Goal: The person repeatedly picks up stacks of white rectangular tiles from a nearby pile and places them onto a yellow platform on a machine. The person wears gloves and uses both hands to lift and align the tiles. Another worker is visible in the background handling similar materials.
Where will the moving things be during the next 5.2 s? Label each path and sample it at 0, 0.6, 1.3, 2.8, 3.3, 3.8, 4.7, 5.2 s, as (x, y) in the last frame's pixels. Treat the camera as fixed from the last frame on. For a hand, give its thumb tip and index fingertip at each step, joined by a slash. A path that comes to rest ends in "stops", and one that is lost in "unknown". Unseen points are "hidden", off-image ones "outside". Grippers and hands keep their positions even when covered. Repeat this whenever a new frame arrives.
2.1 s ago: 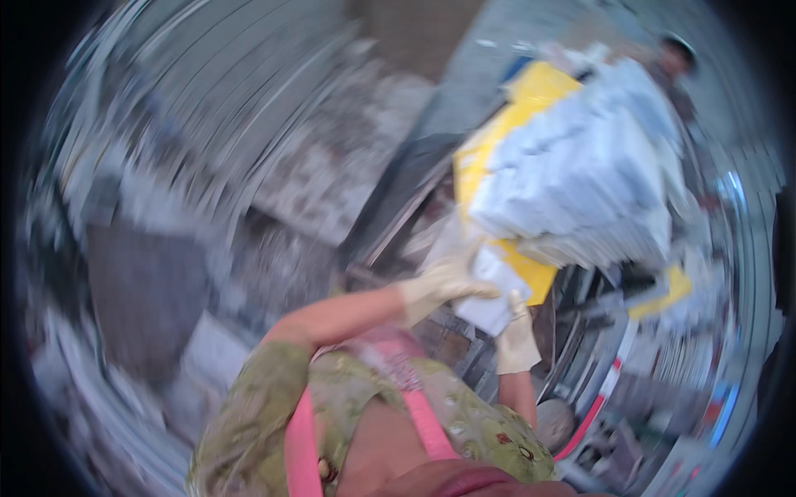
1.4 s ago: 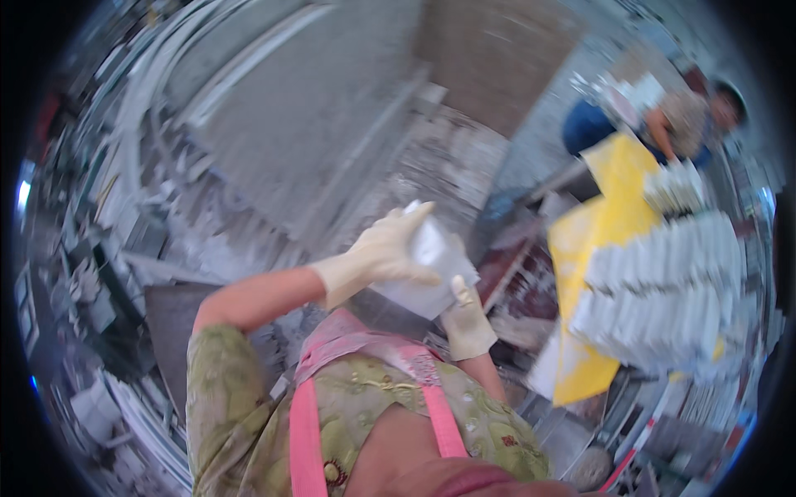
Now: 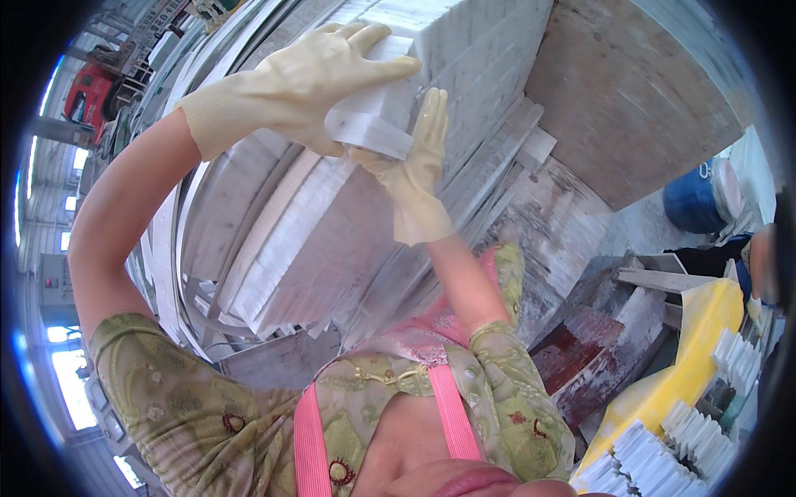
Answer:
thick stack of white tiles: (377, 99) (386, 95) (383, 98) (371, 76) (360, 79) (367, 81) (361, 83) (361, 83)
left hand: (342, 129)/(418, 63) (327, 113)/(417, 68) (334, 107)/(423, 60) (343, 88)/(373, 66) (335, 80)/(360, 76) (349, 108)/(324, 87) (291, 301)/(281, 253) (287, 291)/(278, 252)
right hand: (349, 147)/(434, 92) (347, 140)/(435, 101) (363, 159)/(439, 108) (377, 107)/(383, 47) (351, 87)/(366, 25) (425, 64)/(452, 50) (427, 66)/(447, 56) (476, 22)/(476, 18)

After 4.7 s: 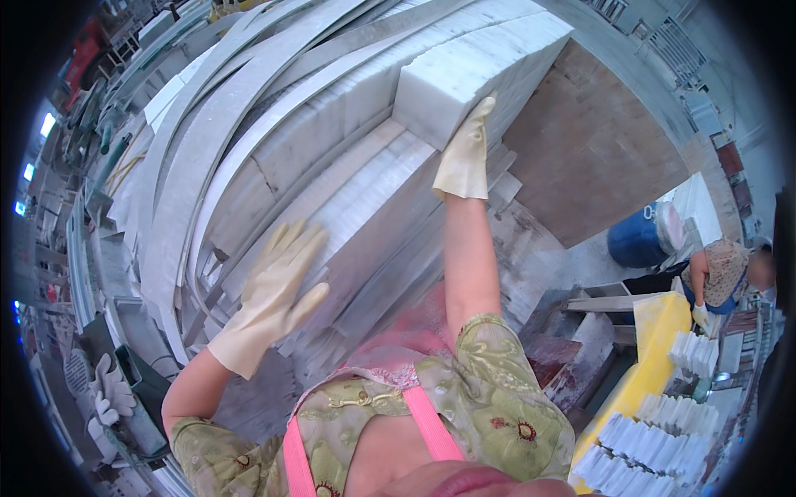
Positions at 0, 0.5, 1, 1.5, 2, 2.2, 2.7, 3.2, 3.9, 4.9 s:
left hand: (325, 289)/(320, 235) (324, 277)/(322, 231) (326, 282)/(322, 236) (330, 281)/(324, 236) (319, 279)/(333, 245) (317, 278)/(332, 248) (326, 268)/(337, 242) (314, 257)/(334, 236) outside outside
right hand: (494, 98)/(490, 95) (540, 78)/(523, 73) (447, 51)/(442, 39) (429, 60)/(434, 42) (489, 102)/(494, 102) (486, 119)/(491, 117) (510, 381)/(518, 365) (469, 456)/(462, 454) outside outside

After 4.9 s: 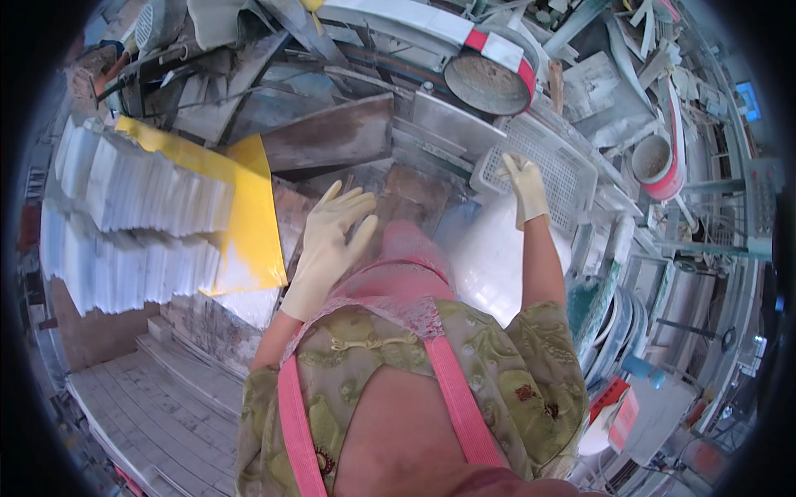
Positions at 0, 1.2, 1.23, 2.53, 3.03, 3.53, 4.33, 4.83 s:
small stack of white tiles: hidden hidden hidden (240, 275) (243, 271) (246, 274) (247, 267) (258, 267)
small stack of white tiles: hidden hidden hidden hidden (429, 23) (408, 14) (286, 139) (239, 261)
left hand: (370, 220)/(373, 205) (375, 105)/(366, 101) (371, 109)/(361, 106) (253, 271)/(253, 274) (234, 271)/(244, 277) (241, 260)/(253, 272) (240, 242)/(247, 248) (245, 225)/(253, 238)
right hand: (501, 153)/(502, 151) (461, 50)/(459, 19) (461, 47)/(462, 18) (451, 39)/(443, 30) (436, 41)/(426, 15) (425, 31)/(400, 10) (282, 116)/(278, 121) (249, 249)/(234, 228)

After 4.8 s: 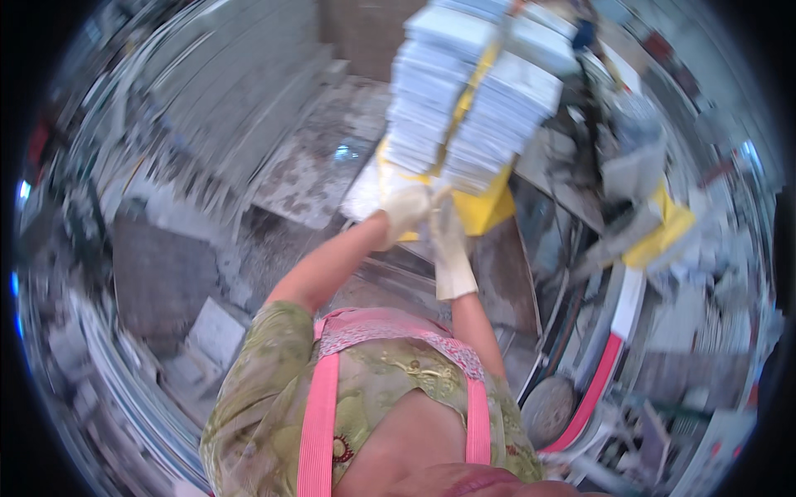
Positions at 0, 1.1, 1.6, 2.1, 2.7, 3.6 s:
small bunch of white tiles: hidden (622, 306) (621, 281) (621, 284) (608, 338) (613, 327)
left hand: (446, 205)/(430, 209) (405, 190)/(385, 178) (387, 188)/(365, 175) (393, 191)/(369, 176) (407, 184)/(386, 170) (409, 191)/(397, 175)
right hand: (422, 205)/(440, 189) (616, 331)/(621, 330) (614, 272)/(629, 274) (611, 279)/(625, 275) (593, 369)/(615, 349) (599, 341)/(620, 317)

